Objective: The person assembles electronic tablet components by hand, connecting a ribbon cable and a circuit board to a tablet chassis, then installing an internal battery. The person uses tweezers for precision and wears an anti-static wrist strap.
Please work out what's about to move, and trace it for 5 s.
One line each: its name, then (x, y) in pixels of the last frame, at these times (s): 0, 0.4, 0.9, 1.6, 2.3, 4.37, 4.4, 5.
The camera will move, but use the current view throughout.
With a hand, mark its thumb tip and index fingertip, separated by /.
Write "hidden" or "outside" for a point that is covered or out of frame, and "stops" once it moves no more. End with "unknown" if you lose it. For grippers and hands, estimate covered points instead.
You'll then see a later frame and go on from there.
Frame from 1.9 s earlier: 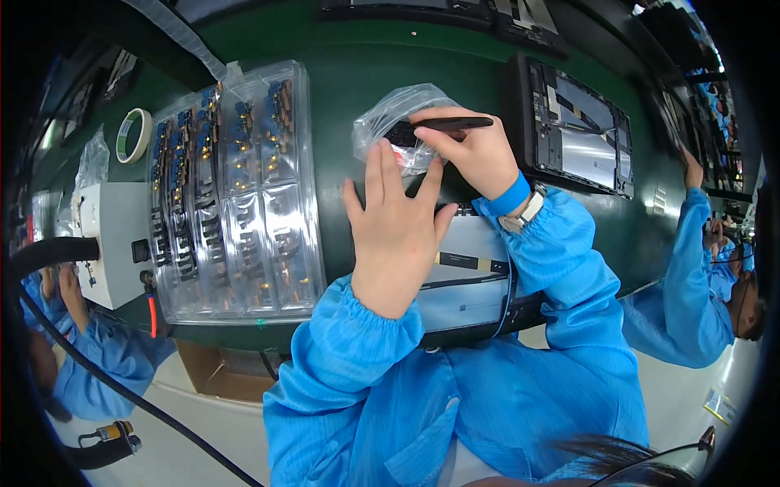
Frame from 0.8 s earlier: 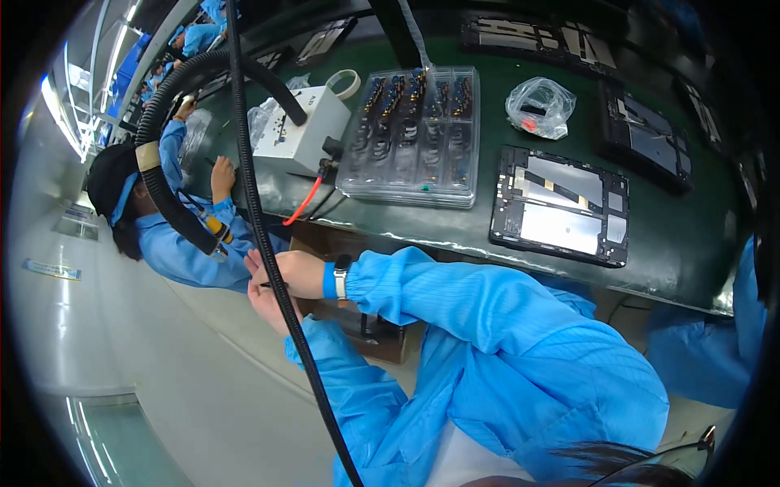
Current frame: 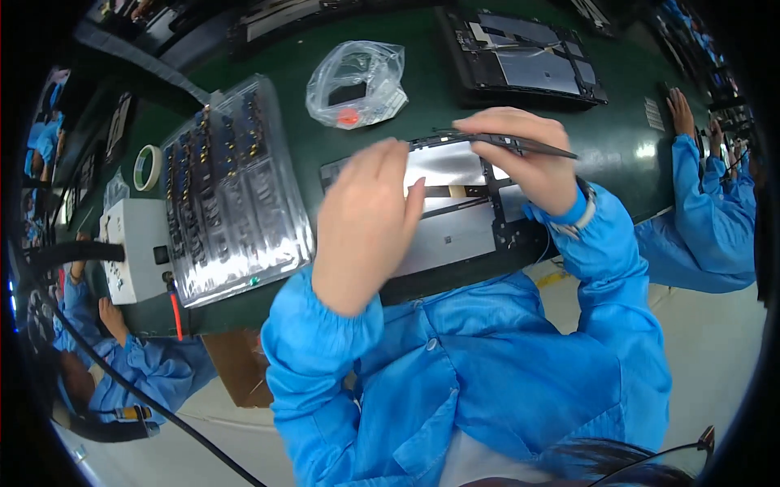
black tweezers: (514, 142) (485, 152) (493, 144) (490, 138) (601, 199) (450, 321) (453, 318) (429, 318)
black ribbon cable with small circuit board: hidden hidden hidden hidden (207, 169) (392, 281) (389, 291) (387, 288)
left hand: (414, 190)/(404, 156) (419, 170)/(412, 134) (417, 175)/(417, 135) (410, 175)/(404, 138) (201, 153)/(202, 144) (359, 293)/(366, 278) (342, 298)/(347, 286) (376, 295)/(370, 285)
right hand: (476, 155)/(464, 131) (456, 158)/(446, 140) (463, 154)/(452, 133) (467, 149)/(456, 131) (568, 196)/(558, 182) (437, 304)/(414, 288) (437, 305)/(414, 287) (404, 304)/(387, 282)

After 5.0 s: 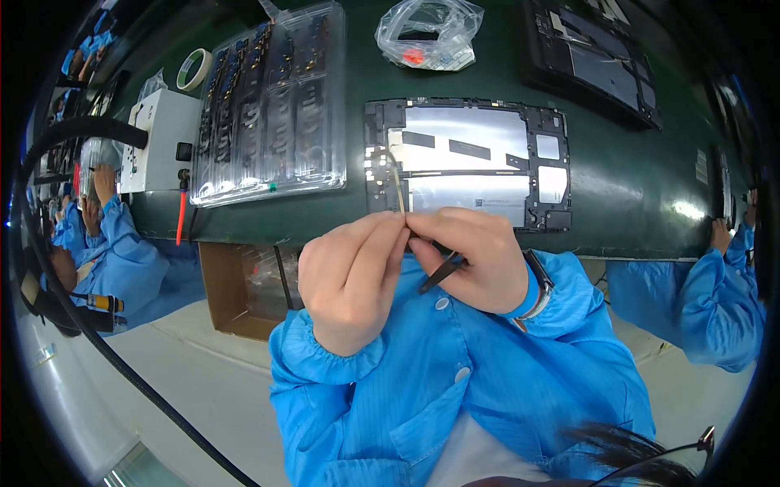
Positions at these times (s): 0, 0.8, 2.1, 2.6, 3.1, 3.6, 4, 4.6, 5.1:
black tweezers: (441, 272) (463, 252) (500, 274) (556, 261) (624, 220) (484, 152) (479, 166) (587, 158) (577, 160)
black ribbon cable with small circuit board: (407, 226) (411, 222) (429, 179) (476, 206) (562, 167) (475, 107) (484, 108) (522, 125) (515, 129)
left hand: (393, 231)/(392, 215) (240, 299)/(235, 298) (412, 180)/(407, 160) (257, 198)/(257, 187) (275, 213)/(266, 184) (456, 120)/(461, 59) (454, 127)/(468, 61) (443, 152)/(481, 98) (443, 160)/(464, 123)
right hand: (419, 250)/(408, 220) (434, 241)/(414, 217) (439, 217)/(439, 182) (485, 219)/(483, 199) (565, 177)/(568, 156) (498, 131)/(487, 110) (496, 143)/(488, 122) (566, 149)/(569, 127) (555, 142)/(559, 121)

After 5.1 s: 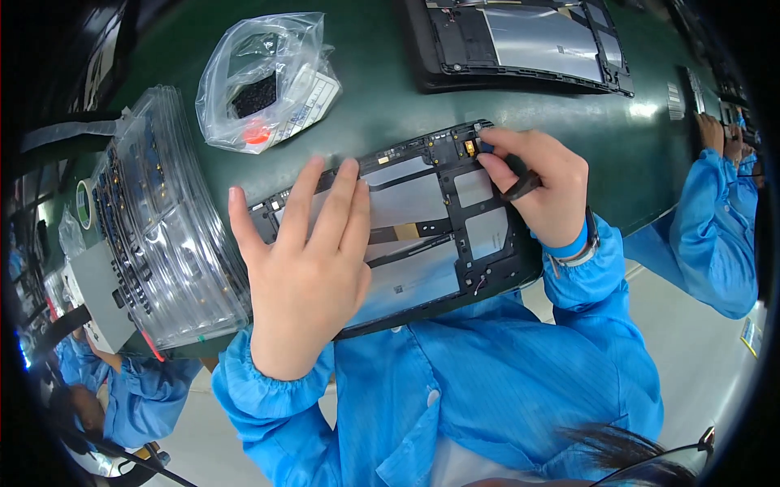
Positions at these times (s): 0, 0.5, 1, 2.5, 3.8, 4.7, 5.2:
black tweezers: (522, 185) (502, 193) (511, 226) hidden (509, 200) (512, 222) (522, 208)
tablet chassis: (392, 231) (392, 231) (392, 231) (497, 253) (390, 212) outside outside
black ribbon cable with small circuit board: (427, 168) (431, 165) (422, 176) hidden (409, 150) outside outside
left hand: (343, 250)/(354, 192) (369, 240)/(379, 204) (414, 350)/(430, 311) (491, 359)/(574, 395) (308, 331)/(282, 311) outside outside
right hand: (488, 162)/(488, 134) (484, 163)/(488, 128) (471, 175)/(460, 146) (636, 172)/(669, 49) (494, 202)/(493, 153) (480, 209)/(469, 187) (495, 199)/(483, 178)

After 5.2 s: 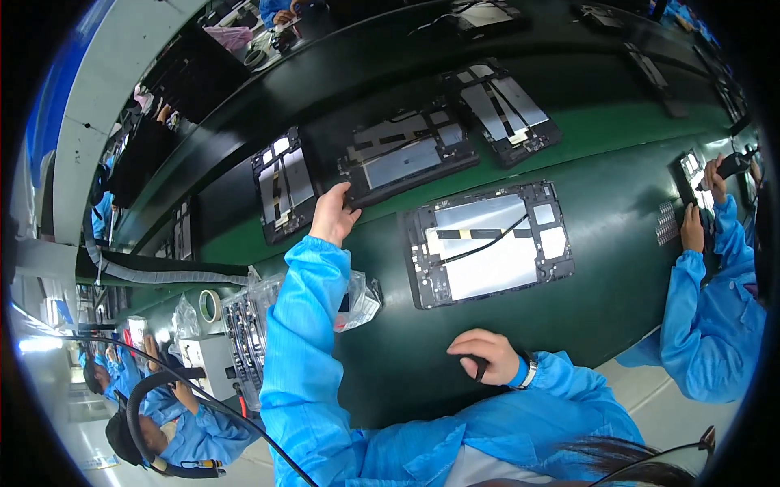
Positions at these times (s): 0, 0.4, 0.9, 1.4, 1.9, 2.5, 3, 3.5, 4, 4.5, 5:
black tweezers: (478, 364) (582, 251) (615, 279) (509, 368) (362, 293) (375, 289) (371, 294) (374, 298) (331, 449) (242, 446) (356, 465)
tablet chassis: (408, 152) (392, 152) stops
tablet chassis: (490, 243) (488, 242) (492, 276) (411, 375) stops
left hand: (345, 180)/(349, 181) (400, 250)/(388, 236) (433, 325)/(407, 290) (382, 410)/(349, 394) (382, 334)/(355, 313) (383, 337)/(361, 313) (382, 339)/(361, 313) (380, 341)/(356, 316) (273, 442)/(275, 428) (243, 449)/(237, 437) (253, 418)/(247, 397)
right hand: (464, 359)/(452, 350) (572, 248)/(579, 229) (588, 279)/(589, 262) (501, 368)/(502, 355) (351, 310)/(348, 301) (362, 301)/(354, 289) (360, 305)/(353, 294) (361, 312)/(354, 300) (326, 457)/(320, 451) (236, 453)/(238, 452) (346, 472)/(333, 461)

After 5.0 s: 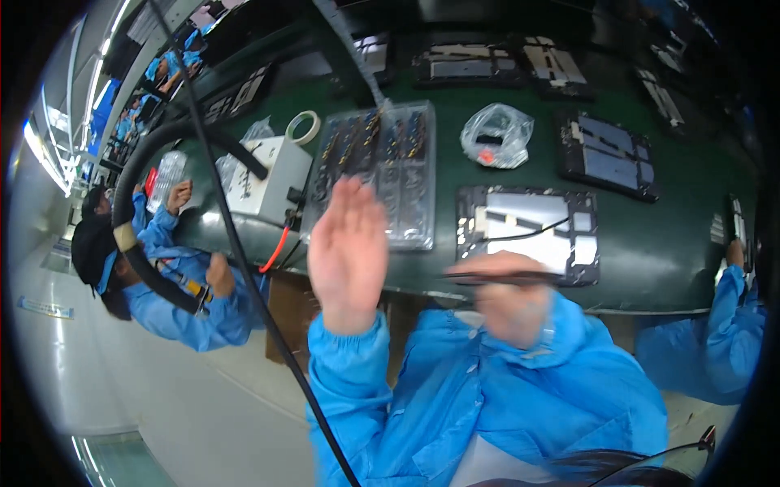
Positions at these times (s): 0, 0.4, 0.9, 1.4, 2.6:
black tweezers: (500, 278) (694, 253) (670, 217) (675, 244) (580, 189)
tablet chassis: (368, 56) (368, 56) (350, 47) (546, 32) (606, 136)
left hand: (330, 211)/(344, 178) (377, 53)/(355, 65) (360, 80)/(347, 83) (466, 31)/(475, 35) (526, 198)/(522, 172)
right hand: (472, 297)/(460, 272) (688, 266)/(694, 249) (666, 219)/(667, 207) (663, 240)/(672, 231) (565, 196)/(560, 181)

